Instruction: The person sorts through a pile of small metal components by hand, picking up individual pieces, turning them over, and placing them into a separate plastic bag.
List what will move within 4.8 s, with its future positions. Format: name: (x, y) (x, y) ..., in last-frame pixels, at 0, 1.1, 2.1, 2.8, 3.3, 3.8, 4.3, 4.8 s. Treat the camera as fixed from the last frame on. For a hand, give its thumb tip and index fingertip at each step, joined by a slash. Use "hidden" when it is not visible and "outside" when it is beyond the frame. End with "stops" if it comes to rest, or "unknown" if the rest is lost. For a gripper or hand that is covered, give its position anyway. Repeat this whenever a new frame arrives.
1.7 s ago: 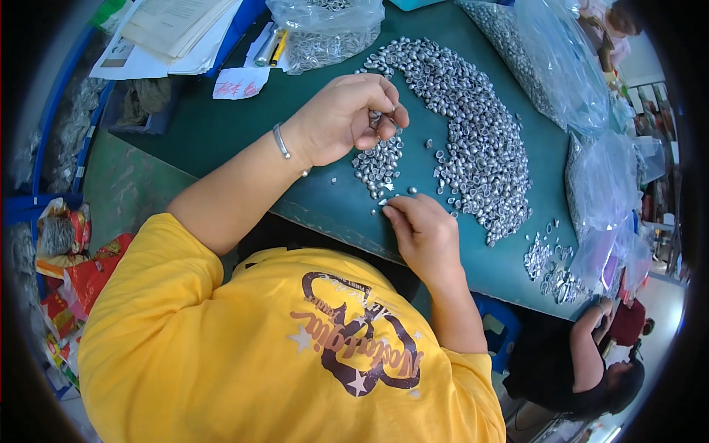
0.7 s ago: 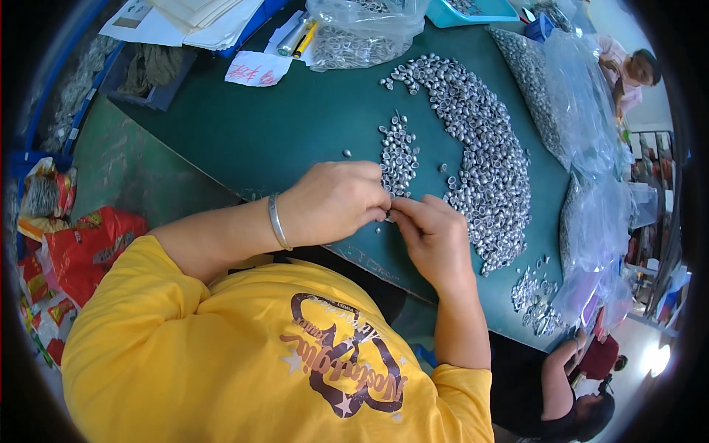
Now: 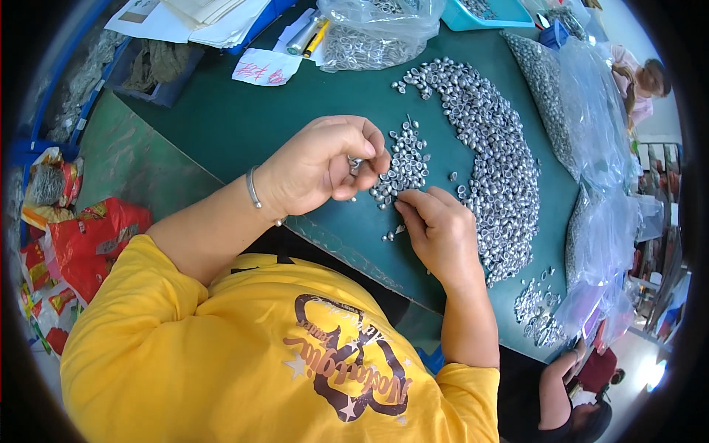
handful of small silver metal shells: hidden hidden hidden hidden hidden (472, 211) (490, 215) (489, 213)
left hand: (376, 155)/(379, 156) (384, 192)/(391, 184) (390, 192)/(395, 181) (387, 214)/(389, 203) (383, 191)/(387, 185) (396, 179)/(396, 176) (376, 207)/(382, 194) (381, 183)/(384, 179)
right hand: (406, 204)/(406, 197) (419, 197)/(417, 198) (408, 198)/(409, 195) (410, 203)/(412, 198) (416, 218)/(420, 212) (437, 205)/(440, 203) (484, 193)/(479, 199) (431, 192)/(434, 187)

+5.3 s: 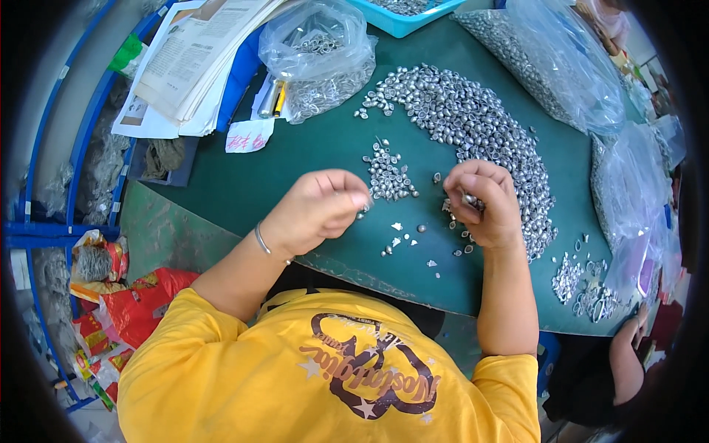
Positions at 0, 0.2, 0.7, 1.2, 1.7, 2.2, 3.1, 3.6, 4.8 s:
handful of small silver metal shells: hidden hidden hidden (318, 153) (332, 123) (344, 98) (334, 100) (329, 101) hidden
handful of small silver metal shells: (472, 200) hidden hidden hidden hidden hidden (437, 134) hidden (419, 111)
left hand: (358, 197)/(364, 197) (347, 172)/(351, 172) (359, 194)/(359, 188) (318, 135)/(331, 138) (352, 183)/(352, 177) (376, 103)/(374, 104) (365, 117)/(365, 109) (343, 77)/(348, 81) (375, 115)/(374, 114)
right hand: (451, 186)/(442, 189) (415, 198)/(419, 191) (435, 179)/(430, 188) (406, 200)/(405, 194) (447, 167)/(442, 172) (445, 151)/(442, 151) (409, 142)/(407, 137) (378, 122)/(381, 116) (406, 108)/(403, 101)

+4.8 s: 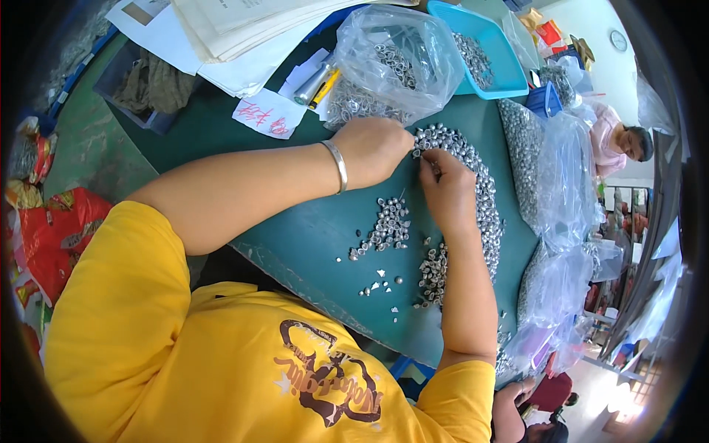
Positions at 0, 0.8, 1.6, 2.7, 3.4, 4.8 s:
handful of small silver metal shells: hidden hidden (381, 151) (385, 135) hidden hidden
handful of small silver metal shells: (436, 172) (474, 191) hidden (467, 203) hidden hidden
left hand: (400, 154)/(397, 151) (401, 147)/(395, 142) (406, 171)/(399, 166) (406, 159)/(405, 154) (405, 168)/(406, 163) (406, 169)/(406, 172)
right hand: (427, 162)/(427, 154) (479, 168)/(467, 164) (433, 189)/(437, 188) (470, 178)/(461, 176) (405, 214)/(403, 207) (398, 216)/(399, 215)

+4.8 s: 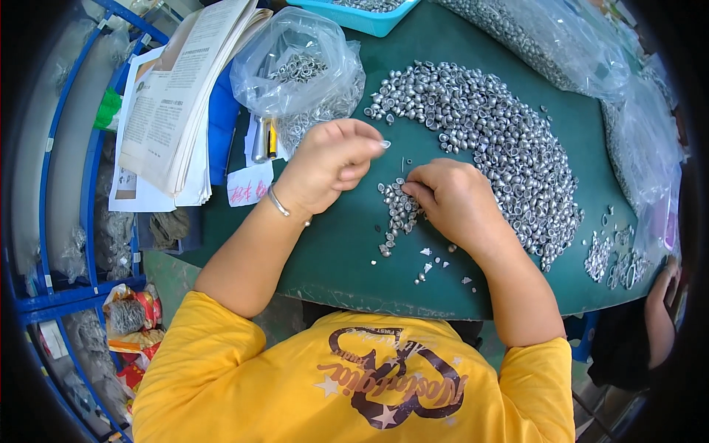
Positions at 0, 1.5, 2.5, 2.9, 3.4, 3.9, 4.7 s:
left hand: (372, 145)/(377, 146) (457, 178)/(458, 175) (283, 144)/(285, 123) (356, 191)/(356, 177) (372, 228)/(377, 221) (390, 175)/(391, 171) (400, 186)/(397, 178)
right hand: (412, 186)/(417, 184) (428, 142)/(405, 168) (661, 144)/(653, 131) (654, 145)/(651, 132) (453, 253)/(444, 241) (438, 193)/(432, 186) (444, 172)/(439, 167)

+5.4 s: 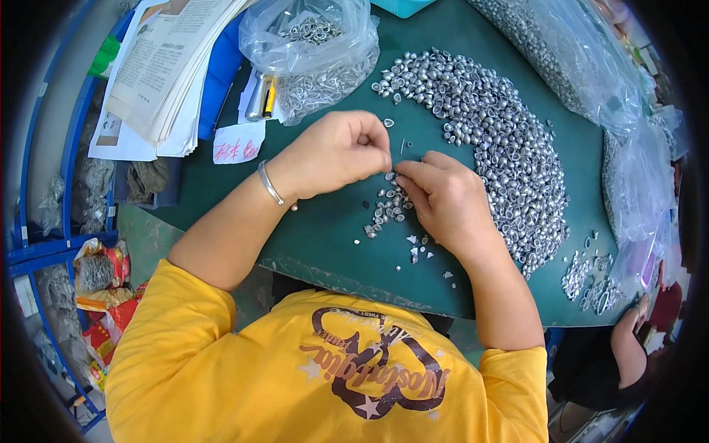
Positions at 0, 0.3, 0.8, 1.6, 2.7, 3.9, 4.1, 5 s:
left hand: (387, 164)/(383, 156) (385, 176)/(386, 164) (387, 162)/(390, 153) (401, 193)/(401, 186) (395, 185)/(396, 179) (397, 159)/(397, 159) (393, 188)/(394, 181) (392, 149)/(395, 150)
right hand: (411, 178)/(410, 173) (446, 165)/(439, 164) (465, 163)/(455, 163) (434, 190)/(435, 185) (443, 171)/(439, 175) (426, 194)/(427, 190) (453, 187)/(447, 187) (453, 191)/(450, 191)

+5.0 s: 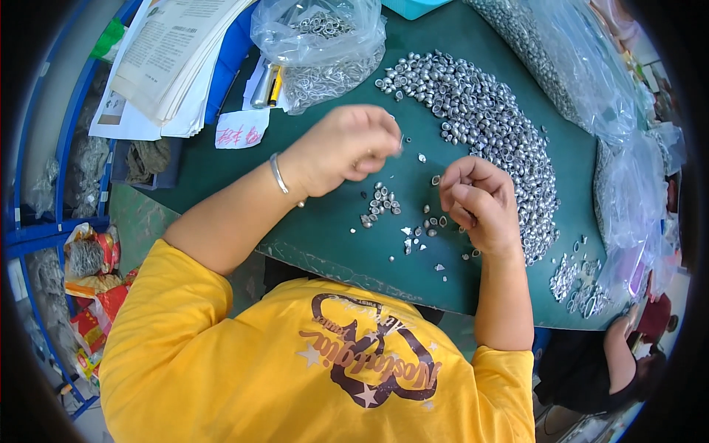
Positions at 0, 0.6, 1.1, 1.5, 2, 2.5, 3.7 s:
handful of small silver metal shells: hidden hidden (359, 154) (361, 151) (363, 146) hidden (353, 169)
left hand: (393, 143)/(395, 144) (366, 186)/(367, 178) (382, 173)/(381, 168) (392, 132)/(397, 132) (381, 123)/(391, 124) (378, 200)/(385, 194) (385, 167)/(387, 168)
right hand: (448, 186)/(446, 187) (392, 199)/(394, 198) (650, 177)/(647, 177) (665, 161)/(660, 154) (449, 172)/(445, 159) (418, 198)/(417, 192) (458, 195)/(451, 186)

